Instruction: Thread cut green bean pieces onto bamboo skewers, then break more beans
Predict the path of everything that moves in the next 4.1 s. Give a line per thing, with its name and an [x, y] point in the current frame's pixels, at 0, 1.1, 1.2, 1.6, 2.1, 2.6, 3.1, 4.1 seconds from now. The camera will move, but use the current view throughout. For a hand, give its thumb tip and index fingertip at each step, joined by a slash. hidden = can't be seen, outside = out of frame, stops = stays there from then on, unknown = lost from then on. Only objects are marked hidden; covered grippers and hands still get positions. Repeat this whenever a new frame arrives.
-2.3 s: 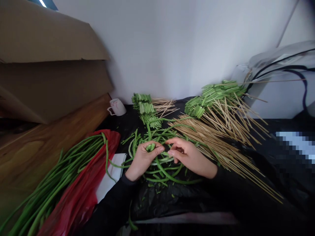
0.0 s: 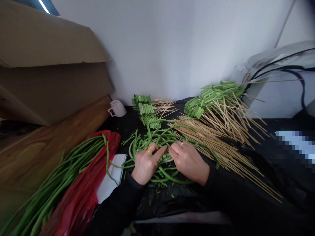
bunch of cut green bean pieces: hidden [150, 153] [150, 153] [162, 160] [157, 157] [156, 153] [154, 154] [154, 156]
left hand: [157, 152]/[167, 146] [166, 156]/[164, 159] [165, 154]/[164, 157] [166, 159]/[167, 153] [161, 156]/[165, 158] [165, 154]/[166, 150] [167, 155]/[165, 159] [166, 155]/[165, 154]
right hand: [172, 153]/[170, 153] [169, 158]/[164, 152] [169, 157]/[165, 151] [170, 156]/[170, 159] [167, 160]/[166, 161] [173, 153]/[169, 155] [171, 153]/[164, 152] [170, 153]/[168, 158]

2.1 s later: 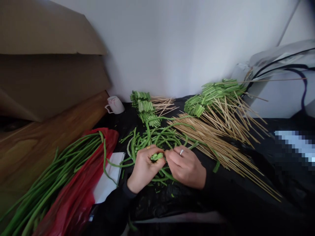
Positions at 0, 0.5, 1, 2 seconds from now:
left hand: [161, 156]/[165, 158] [165, 153]/[166, 149] [168, 154]/[165, 158] [166, 154]/[166, 154]
right hand: [167, 159]/[166, 161] [173, 153]/[169, 155] [172, 152]/[165, 152] [170, 152]/[169, 158]

